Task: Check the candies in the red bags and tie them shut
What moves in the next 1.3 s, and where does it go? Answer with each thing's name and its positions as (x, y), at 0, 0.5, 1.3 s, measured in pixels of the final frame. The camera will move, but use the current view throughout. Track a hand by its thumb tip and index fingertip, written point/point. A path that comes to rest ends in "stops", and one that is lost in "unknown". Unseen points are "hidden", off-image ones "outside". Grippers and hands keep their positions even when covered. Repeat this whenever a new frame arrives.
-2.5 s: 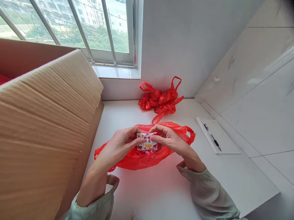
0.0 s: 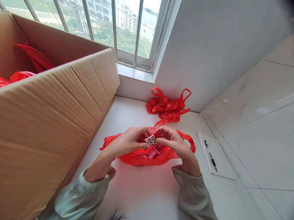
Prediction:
left hand: (151, 145)/(153, 142) (152, 149)/(150, 148) (151, 144)/(140, 144)
right hand: (155, 141)/(155, 137) (156, 141)/(156, 139) (153, 146)/(152, 145)

